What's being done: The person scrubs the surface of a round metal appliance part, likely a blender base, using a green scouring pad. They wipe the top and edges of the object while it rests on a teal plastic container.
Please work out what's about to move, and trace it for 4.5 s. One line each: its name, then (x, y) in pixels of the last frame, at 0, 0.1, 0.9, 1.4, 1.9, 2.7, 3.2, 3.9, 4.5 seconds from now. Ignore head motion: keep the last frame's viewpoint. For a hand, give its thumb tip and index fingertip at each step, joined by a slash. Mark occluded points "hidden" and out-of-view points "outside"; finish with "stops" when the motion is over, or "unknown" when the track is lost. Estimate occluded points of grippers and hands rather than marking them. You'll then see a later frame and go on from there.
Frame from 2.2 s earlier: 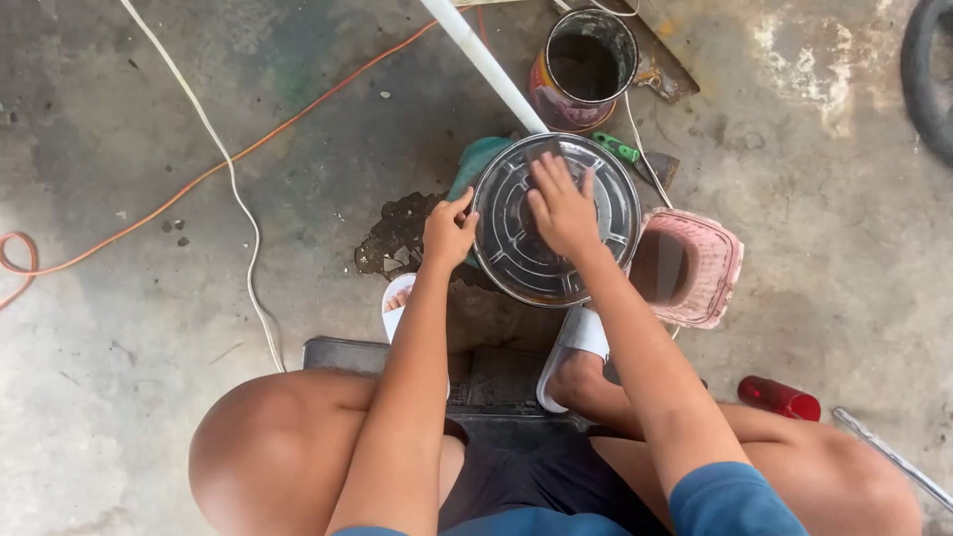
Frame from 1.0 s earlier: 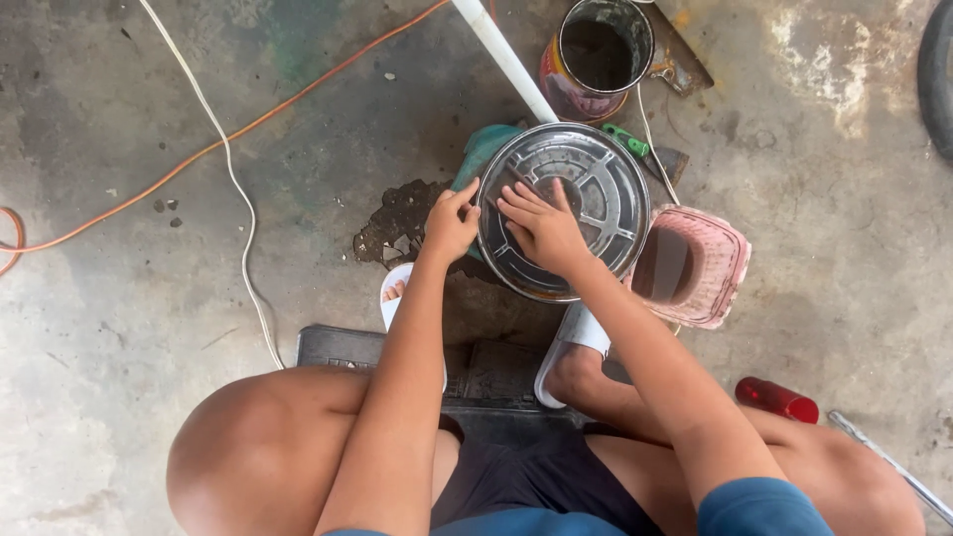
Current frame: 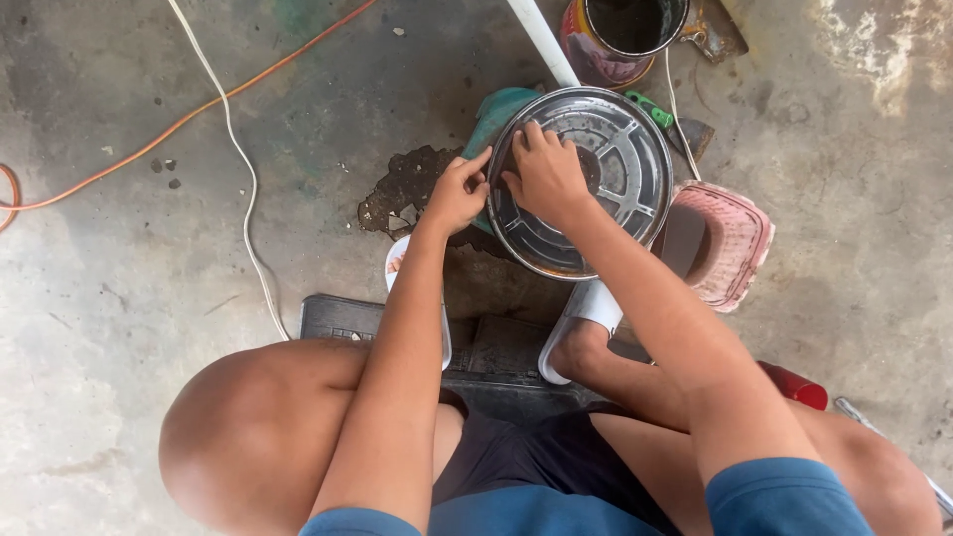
round shiny metal pot: (579, 183) (582, 184) (573, 185) (572, 183) (574, 180) (570, 164) (572, 177) stops
dark brown sandpaper piece: (514, 155) (513, 159) (501, 174) (499, 181) (486, 192) (476, 190) (479, 190) stops
left hand: (485, 188)/(490, 153) (490, 201)/(491, 155) (485, 196)/(481, 163) (490, 209)/(477, 164) (494, 209)/(479, 163) (485, 201)/(474, 158) (489, 202)/(477, 167) stops
right hand: (510, 176)/(519, 136) (511, 179)/(517, 138) (501, 203)/(499, 143) (509, 206)/(492, 168) (500, 211)/(491, 176) (491, 195)/(489, 156) (500, 188)/(485, 141) (499, 200)/(493, 147) (499, 200)/(493, 155)

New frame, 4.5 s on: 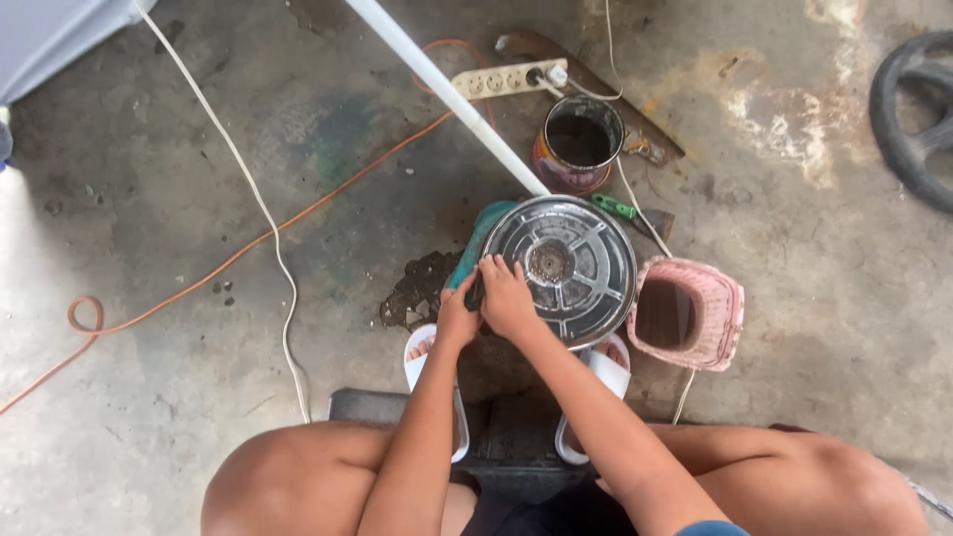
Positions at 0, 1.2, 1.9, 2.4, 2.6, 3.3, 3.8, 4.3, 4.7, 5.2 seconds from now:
round shiny metal pot: (557, 272) (557, 263) (549, 271) (533, 271) (532, 295) (531, 303) (535, 304) (535, 297) stops
dark brown sandpaper piece: (476, 292) (472, 285) (566, 210) (507, 268) (500, 270) (468, 275) (466, 278) (467, 280) (497, 260) (484, 265)
left hand: (487, 301)/(474, 273) (484, 294)/(472, 266) (480, 302)/(466, 274) (456, 275)/(456, 246) (462, 273)/(468, 251) (455, 282)/(462, 261) (460, 287)/(460, 275) (460, 299)/(465, 270) stops
right hand: (491, 297)/(483, 261) (479, 272)/(481, 259) (576, 211)/(566, 192) (522, 285)/(498, 253) (511, 280)/(492, 249) (479, 283)/(475, 266) (474, 280)/(472, 261) (474, 279)/(472, 261) (498, 259)/(497, 245) (492, 255)/(496, 247)

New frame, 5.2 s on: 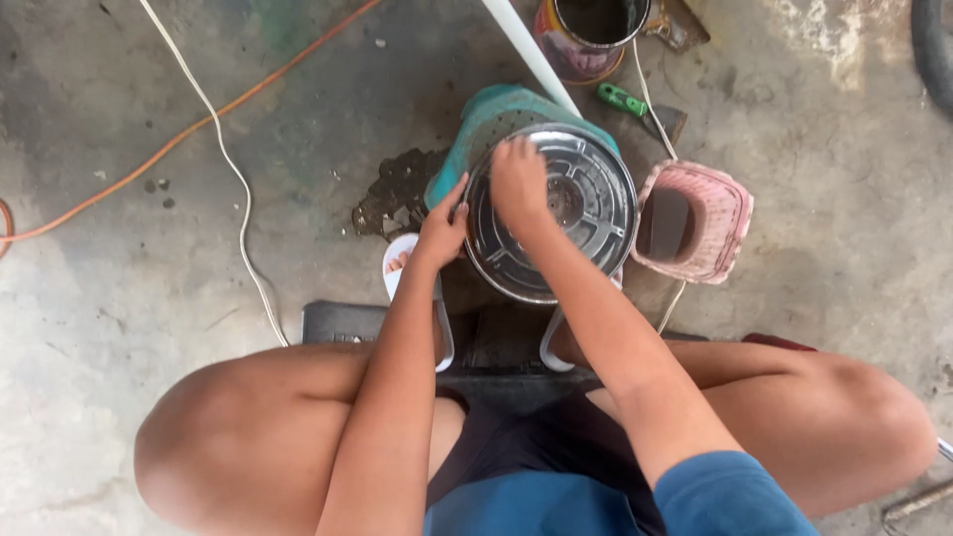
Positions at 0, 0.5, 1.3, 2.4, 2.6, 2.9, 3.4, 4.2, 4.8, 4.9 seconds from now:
dark brown sandpaper piece: (494, 173) (480, 178) hidden (473, 185) (476, 186) (479, 186) (515, 165) (531, 143) (466, 202) (472, 200)
left hand: (466, 208)/(472, 175) (467, 202)/(471, 171) (470, 203)/(473, 171) (469, 204)/(471, 173) (465, 200)/(468, 170) (466, 205)/(469, 174) (451, 210)/(437, 191) (455, 211)/(454, 193) stops
right hand: (502, 159)/(507, 149) (488, 172)/(488, 159) (495, 170)/(500, 145) (485, 181)/(487, 160) (520, 145)/(526, 136) (494, 197)/(482, 171) (521, 184)/(518, 147) (535, 151)/(534, 136) (490, 211)/(466, 185) (495, 211)/(470, 186)

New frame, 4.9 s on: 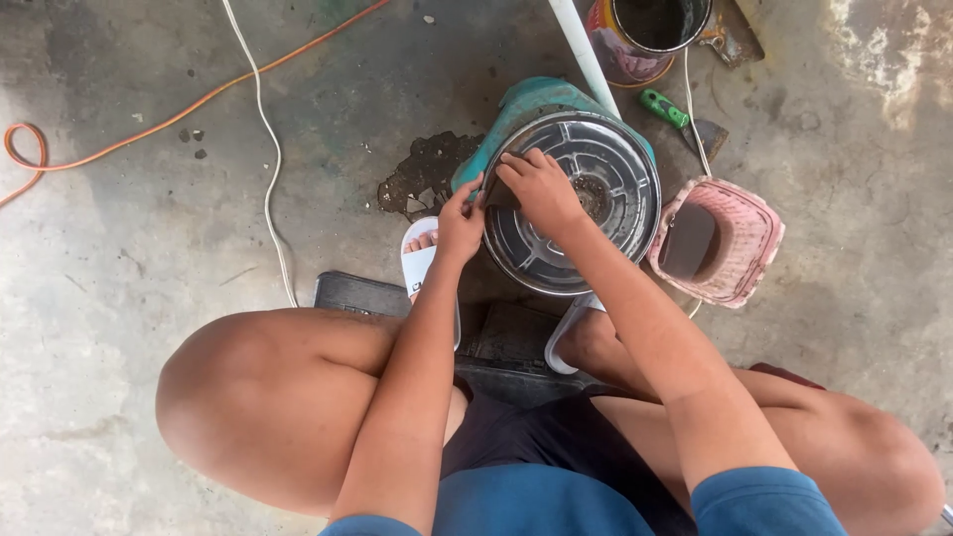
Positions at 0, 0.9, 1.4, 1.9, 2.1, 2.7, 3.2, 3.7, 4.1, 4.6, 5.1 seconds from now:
round shiny metal pot: (570, 203) (574, 209) (580, 209) (581, 209) (582, 203) (583, 204) (585, 207) (586, 204) stops
dark brown sandpaper piece: (502, 186) (541, 159) (540, 164) (551, 161) (529, 166) (560, 152) (526, 166) (607, 150) (529, 165) (545, 141) (534, 159)
left hand: (480, 197)/(482, 177) (484, 199)/(487, 178) (493, 198)/(496, 175) (493, 195)/(497, 171) (494, 190)/(496, 165) (493, 190)/(495, 166) (497, 189)/(499, 164) (495, 187)/(497, 166) (495, 186)/(496, 166) (501, 181)/(504, 161) (502, 176)/(505, 153)
right hand: (523, 200)/(502, 171) (548, 169)/(532, 145) (559, 168)/(541, 144) (562, 166)/(547, 137) (548, 173)/(529, 150) (574, 158)/(560, 131) (542, 166)/(528, 146) (617, 150)/(612, 141) (538, 156)/(533, 150) (559, 150)/(552, 132) (557, 161)/(540, 140)

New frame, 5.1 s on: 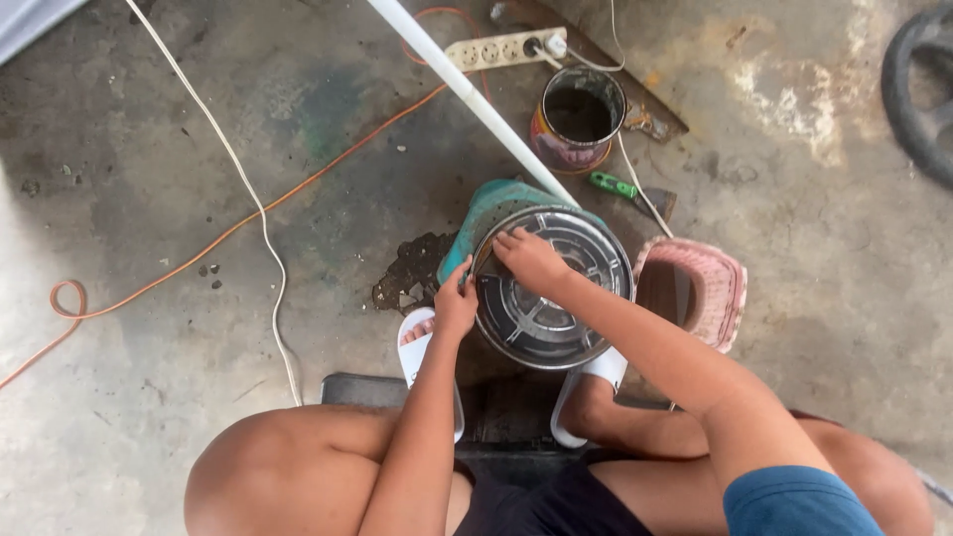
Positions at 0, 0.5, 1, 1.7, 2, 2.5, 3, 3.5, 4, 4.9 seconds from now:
dark brown sandpaper piece: (493, 259) (494, 246) (480, 271) (506, 242) (485, 257) (509, 238) (495, 243) (472, 276) (490, 251) (475, 255)
left hand: (468, 277)/(469, 257) (465, 291)/(464, 272) (459, 295)/(459, 277) (490, 311)/(471, 274) (479, 309)/(469, 276) (478, 310)/(468, 281) (473, 302)/(463, 273) (474, 300)/(465, 272) (488, 304)/(478, 273) (470, 301)/(459, 273)
right hand: (514, 257)/(495, 242) (515, 244)/(501, 236) (492, 262)/(489, 262) (525, 234)/(520, 235) (500, 249)/(499, 254) (524, 233)/(521, 231) (506, 233)/(507, 229) (486, 257)/(485, 262) (499, 237)/(498, 239) (493, 240)/(486, 240)

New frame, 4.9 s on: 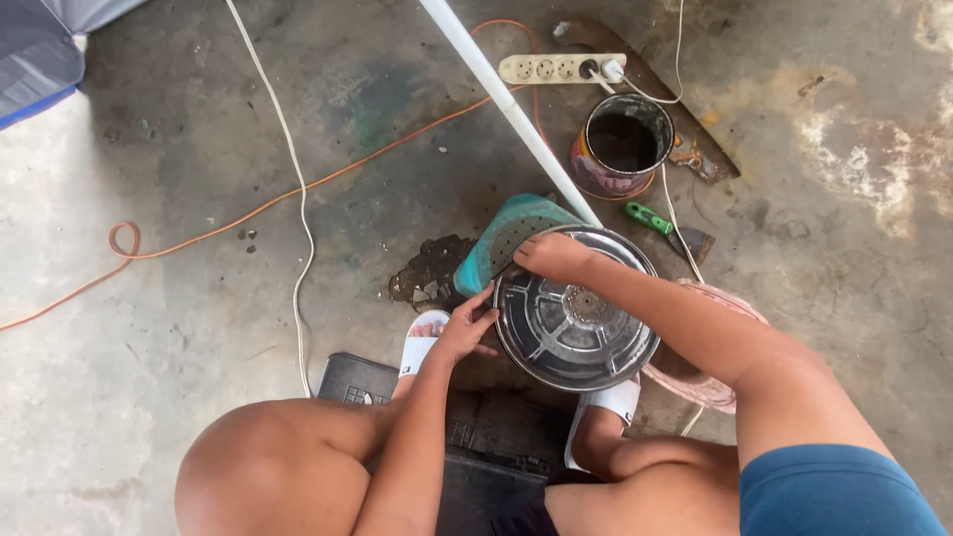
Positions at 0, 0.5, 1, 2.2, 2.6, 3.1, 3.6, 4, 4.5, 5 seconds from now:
dark brown sandpaper piece: (512, 268) (520, 259) (507, 289) (515, 281) (514, 277) (512, 278) (518, 273) (532, 263) (520, 268) (500, 304)
right hand: (533, 256)/(526, 256) (542, 247)/(533, 246) (526, 278)/(519, 279) (542, 271)/(531, 276) (532, 267)/(531, 271) (537, 265)/(531, 269) (534, 266)/(533, 268) (550, 251)/(545, 252) (530, 265)/(538, 256) (510, 307)/(508, 292)

